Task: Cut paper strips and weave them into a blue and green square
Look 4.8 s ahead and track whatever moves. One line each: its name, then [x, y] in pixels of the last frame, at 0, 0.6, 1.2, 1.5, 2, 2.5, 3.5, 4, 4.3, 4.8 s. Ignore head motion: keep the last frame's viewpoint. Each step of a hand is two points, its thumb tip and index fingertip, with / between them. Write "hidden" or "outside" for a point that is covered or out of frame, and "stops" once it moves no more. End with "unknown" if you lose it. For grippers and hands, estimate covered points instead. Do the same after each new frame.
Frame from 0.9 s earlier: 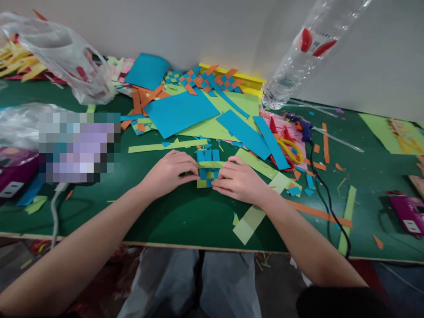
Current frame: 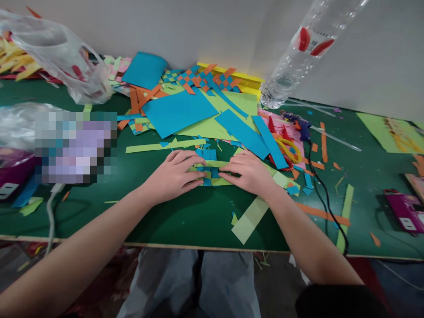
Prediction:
left hand: [201, 181]/[205, 176] [201, 182]/[205, 177] [201, 182]/[206, 178] [202, 178]/[206, 173] [204, 178]/[205, 173] [205, 177]/[205, 173] [207, 171]/[206, 173] [208, 169]/[208, 167] [191, 172]/[192, 160] [191, 175]/[192, 172]

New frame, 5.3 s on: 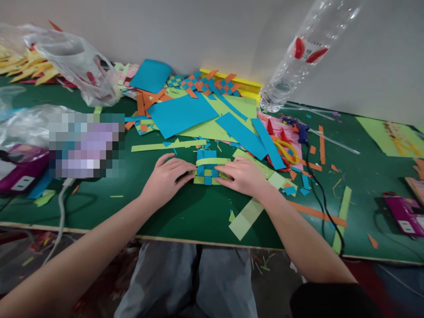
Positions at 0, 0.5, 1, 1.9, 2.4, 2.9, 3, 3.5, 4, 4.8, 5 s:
left hand: [194, 174]/[197, 172] [199, 183]/[197, 169] [198, 185]/[205, 177] [199, 186]/[203, 185] [195, 180]/[195, 177] [196, 184]/[190, 171] [196, 184]/[194, 171] [194, 181]/[195, 173] [197, 184]/[192, 173] [195, 183]/[191, 175] [197, 184]/[192, 177]
right hand: [216, 179]/[215, 170] [219, 189]/[221, 172] [215, 187]/[216, 172] [218, 181]/[231, 177] [217, 181]/[224, 175] [215, 187]/[216, 176] [216, 186]/[217, 177] [217, 182]/[227, 181] [214, 187]/[216, 175] [215, 190]/[220, 176] [215, 189]/[220, 176]

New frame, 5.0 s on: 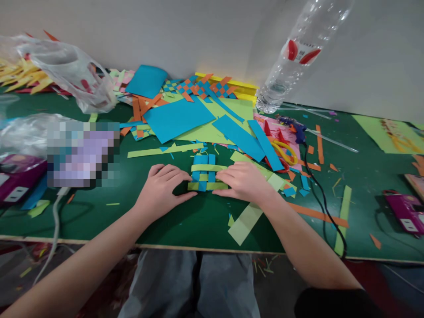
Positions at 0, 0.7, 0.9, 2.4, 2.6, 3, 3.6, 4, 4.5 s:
short light green paper strip: [209, 168] [209, 168] [209, 168] [210, 170] [209, 169] [209, 169] [204, 166] [201, 167] [201, 164]
left hand: [194, 189]/[189, 182] [194, 188]/[195, 181] [194, 188]/[195, 182] [192, 186]/[196, 182] [190, 177]/[195, 173] [202, 177]/[204, 167] [201, 173]/[205, 167] [205, 167]/[206, 161] [206, 166]/[206, 162]
right hand: [213, 194]/[218, 180] [213, 190]/[217, 180] [214, 189]/[217, 181] [218, 177]/[217, 163] [219, 178]/[217, 165] [221, 177]/[218, 166] [223, 171]/[217, 166] [219, 171]/[212, 164] [220, 167]/[209, 154]

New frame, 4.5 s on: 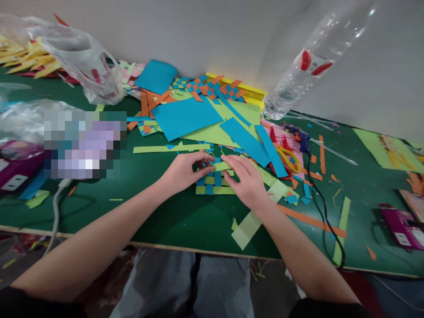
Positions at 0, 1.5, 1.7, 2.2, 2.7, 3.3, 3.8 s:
short light green paper strip: [218, 167] [209, 158] [208, 158] [209, 158] [206, 162] [214, 168] [218, 168]
left hand: [214, 168]/[213, 163] [206, 157]/[206, 160] [206, 157]/[206, 160] [207, 159]/[206, 162] [208, 163]/[210, 164] [213, 177]/[211, 163] [211, 202]/[217, 161]
right hand: [228, 170]/[220, 156] [213, 171]/[211, 162] [212, 171]/[211, 168] [213, 180]/[210, 176] [216, 178]/[208, 166] [219, 179]/[220, 161] [215, 197]/[216, 162]

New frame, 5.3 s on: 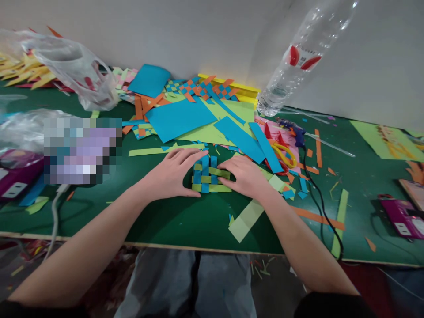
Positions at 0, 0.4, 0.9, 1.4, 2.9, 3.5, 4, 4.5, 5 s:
blue and green woven paper square: [207, 176] [207, 176] [207, 177] [207, 176] [207, 172] [210, 171] [210, 163] [210, 167] [214, 173]
left hand: [201, 194]/[208, 153] [200, 191]/[209, 157] [201, 193]/[210, 159] [198, 169]/[197, 160] [189, 178]/[206, 170] [200, 172]/[205, 175] [201, 163]/[198, 167] [202, 158]/[204, 163] [193, 162]/[194, 156]
right hand: [218, 179]/[218, 170] [220, 177]/[219, 172] [215, 188]/[218, 170] [212, 196]/[217, 179] [219, 180]/[223, 189] [221, 177]/[230, 186] unknown

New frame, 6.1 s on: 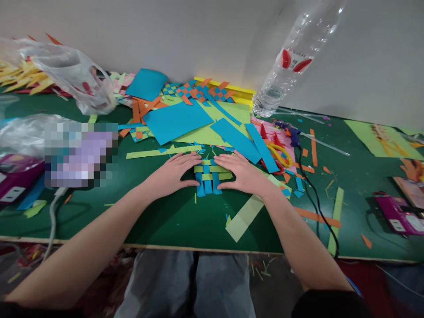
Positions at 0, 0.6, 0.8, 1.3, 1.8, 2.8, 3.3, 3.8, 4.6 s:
blue and green woven paper square: [209, 176] [209, 176] [208, 176] [207, 176] [207, 176] [209, 175] [209, 176] [206, 160] [201, 173]
left hand: [201, 185]/[204, 162] [202, 188]/[206, 160] [202, 188]/[206, 161] [200, 179]/[204, 158] [191, 168]/[193, 163] [194, 166]/[205, 150] [204, 174]/[218, 171] [202, 165]/[204, 160] [203, 168]/[199, 174]
right hand: [217, 190]/[211, 160] [221, 194]/[213, 159] [218, 194]/[211, 160] [217, 184]/[213, 157] [219, 176]/[216, 170] [218, 176]/[216, 171] [218, 176]/[217, 173] [223, 168]/[216, 153] [213, 172]/[209, 172]

